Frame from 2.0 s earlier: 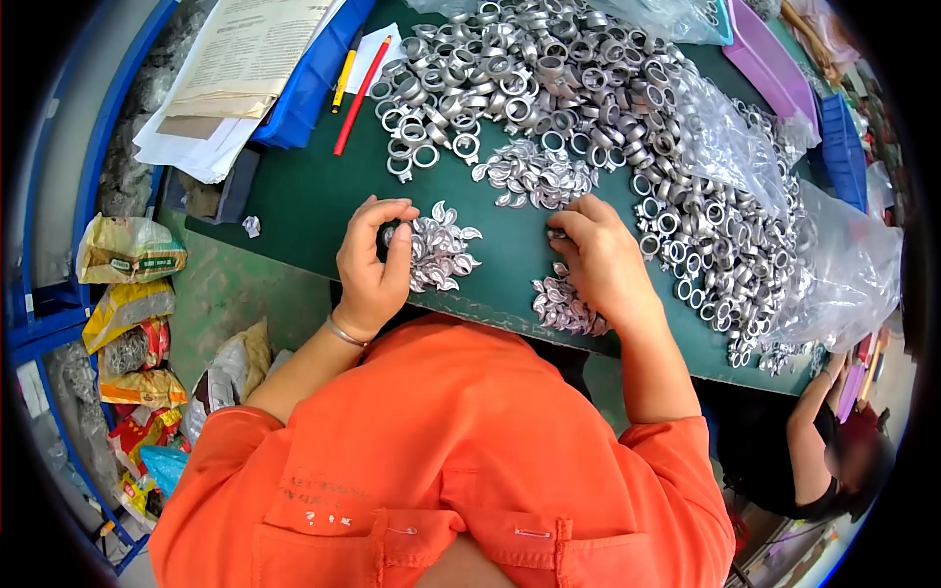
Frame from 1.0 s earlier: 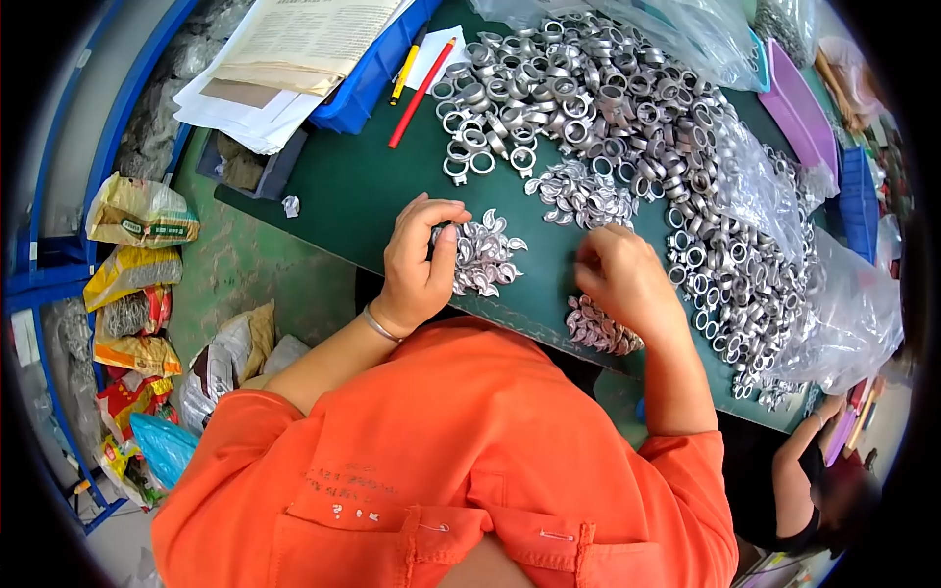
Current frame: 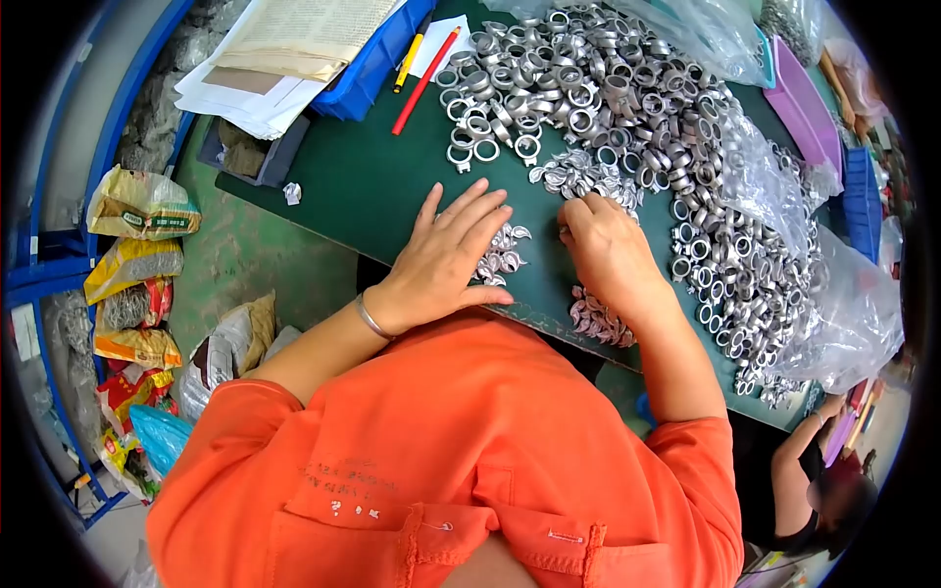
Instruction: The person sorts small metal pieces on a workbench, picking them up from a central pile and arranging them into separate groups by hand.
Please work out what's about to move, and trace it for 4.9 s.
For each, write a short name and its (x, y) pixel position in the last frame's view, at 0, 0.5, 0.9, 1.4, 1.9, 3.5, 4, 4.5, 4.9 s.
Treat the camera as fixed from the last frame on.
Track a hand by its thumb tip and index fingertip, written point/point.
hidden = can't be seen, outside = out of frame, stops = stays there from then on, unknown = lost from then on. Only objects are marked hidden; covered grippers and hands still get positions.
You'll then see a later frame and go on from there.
left hand: (508, 300)/(508, 208) (507, 282)/(493, 190) (508, 281)/(491, 187) (507, 277)/(493, 185) (505, 267)/(492, 189) unknown
right hand: (576, 236)/(575, 228) (547, 231)/(544, 214) (586, 218)/(582, 210) (576, 218)/(570, 210) (571, 254)/(578, 244) (620, 247)/(624, 241) (627, 262)/(635, 255) (612, 238)/(613, 229) (594, 252)/(610, 247)

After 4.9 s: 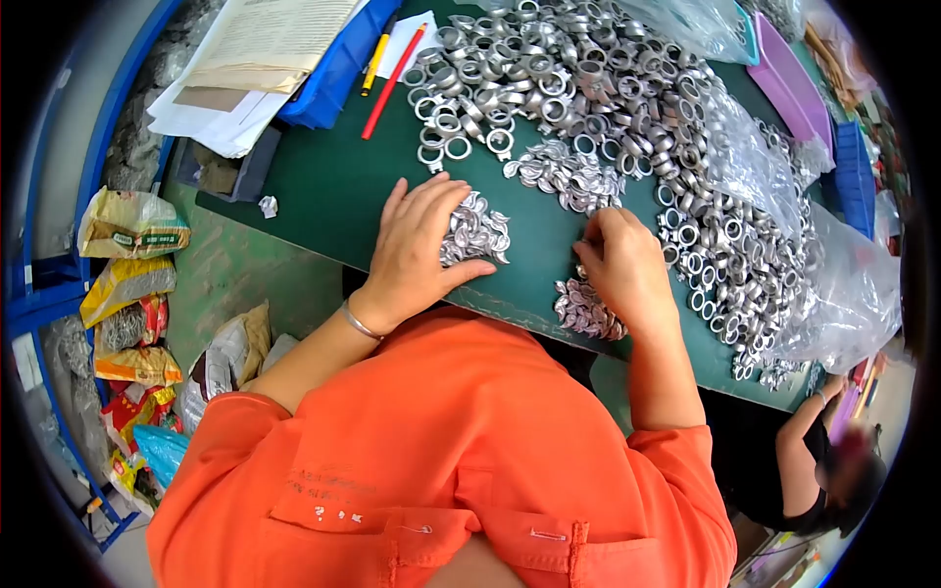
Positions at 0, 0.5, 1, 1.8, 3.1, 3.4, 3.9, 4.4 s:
right hand: (576, 244)/(592, 238) (531, 212)/(506, 183) (559, 240)/(545, 224) (556, 237)/(535, 221) (572, 252)/(577, 241) (598, 278)/(597, 263) (564, 233)/(576, 225) (567, 244)/(570, 230)

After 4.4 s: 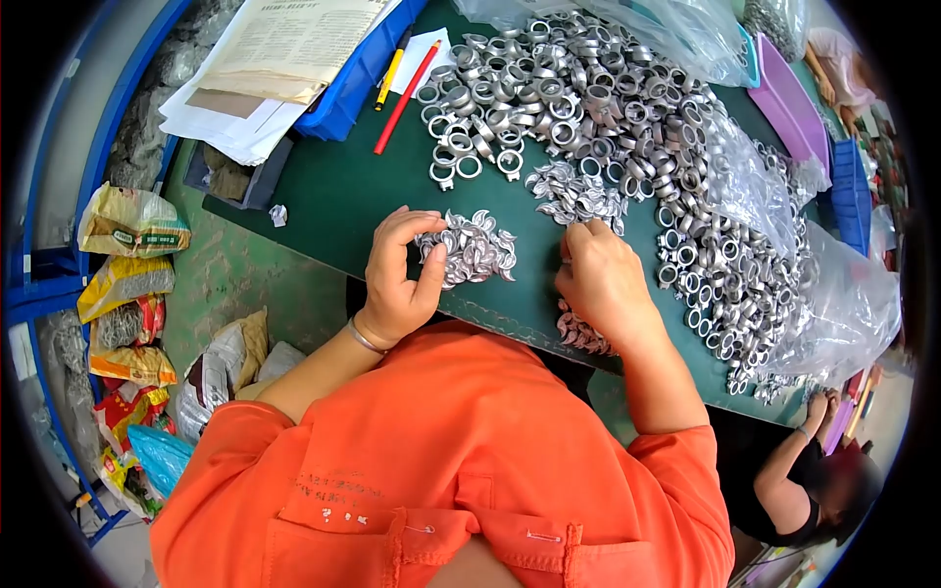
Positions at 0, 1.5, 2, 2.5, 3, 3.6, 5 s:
right hand: (571, 263)/(574, 249) (568, 260)/(570, 250) (553, 249)/(535, 232) (572, 245)/(565, 231) (574, 264)/(575, 251) (571, 274)/(576, 260) (577, 260)/(579, 249)

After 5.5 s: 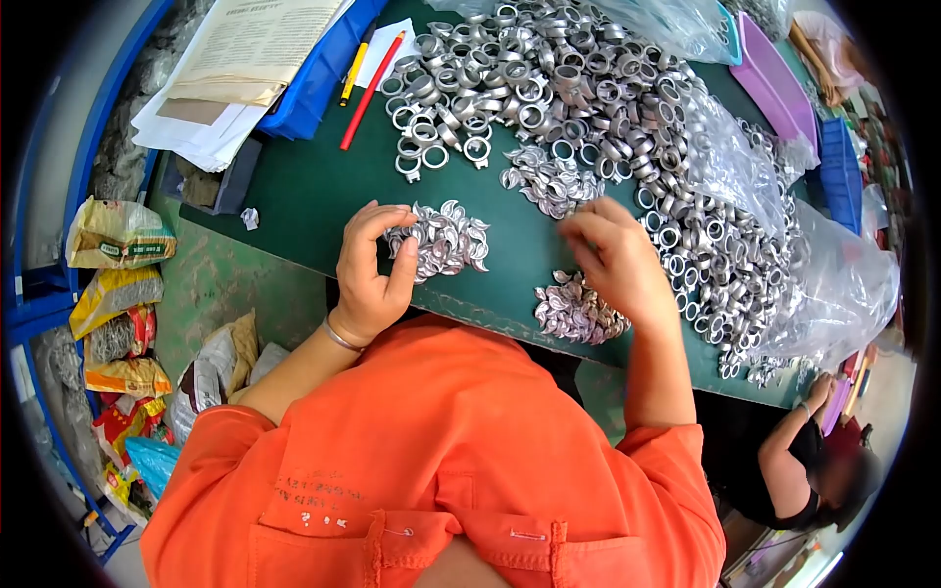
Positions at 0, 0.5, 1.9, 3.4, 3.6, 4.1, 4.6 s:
right hand: (573, 257)/(566, 240) (572, 224)/(571, 212) (554, 226)/(554, 215) (541, 249)/(546, 239) (541, 254)/(548, 243) (576, 260)/(578, 247) (569, 230)/(572, 222)

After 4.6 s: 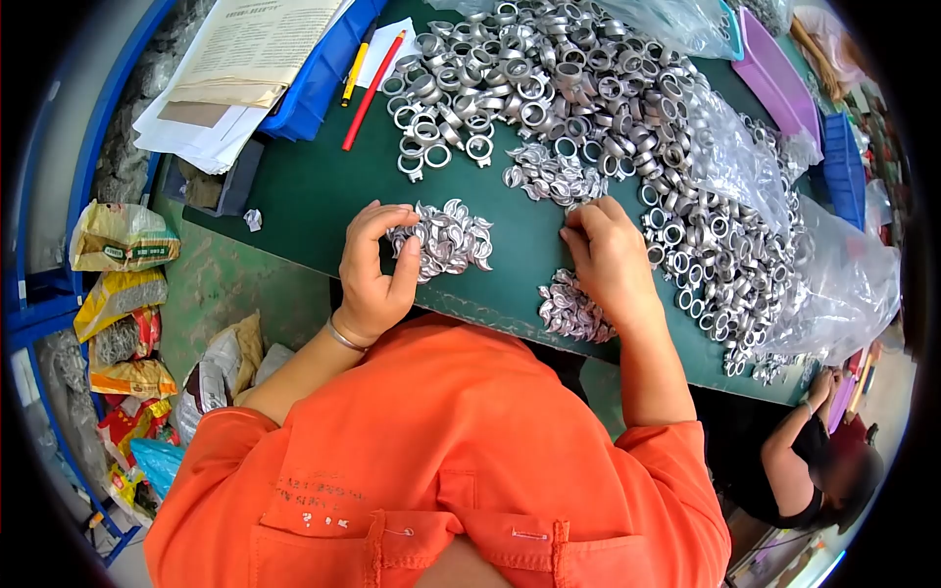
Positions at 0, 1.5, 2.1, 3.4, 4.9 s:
right hand: (573, 228)/(575, 220) (500, 217)/(487, 184) (517, 205)/(505, 190) (550, 233)/(545, 223) (537, 203)/(534, 195)

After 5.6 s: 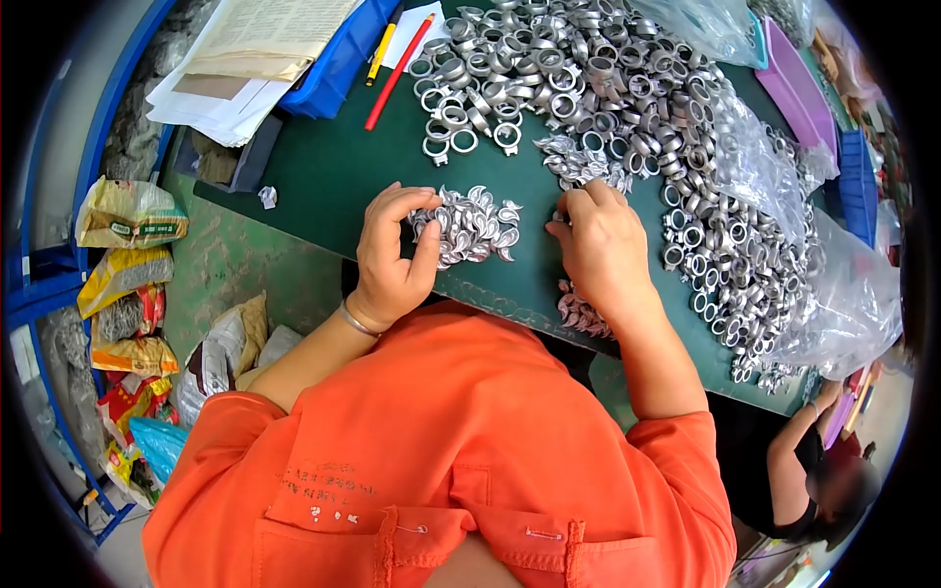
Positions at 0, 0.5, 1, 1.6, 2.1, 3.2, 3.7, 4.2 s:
small silver leaf-shaped metal piece: hidden hidden (569, 218) (572, 225) (572, 225) (507, 245) hidden hidden
small silver leaf-shaped metal piece: hidden hidden (568, 230) (579, 246) hidden hidden hidden hidden
right hand: (555, 227)/(569, 216) (529, 229)/(534, 217) (584, 228)/(578, 218) (593, 243)/(600, 235) (597, 247)/(602, 241) (526, 239)/(527, 223) (594, 221)/(582, 208) (572, 239)/(578, 221)

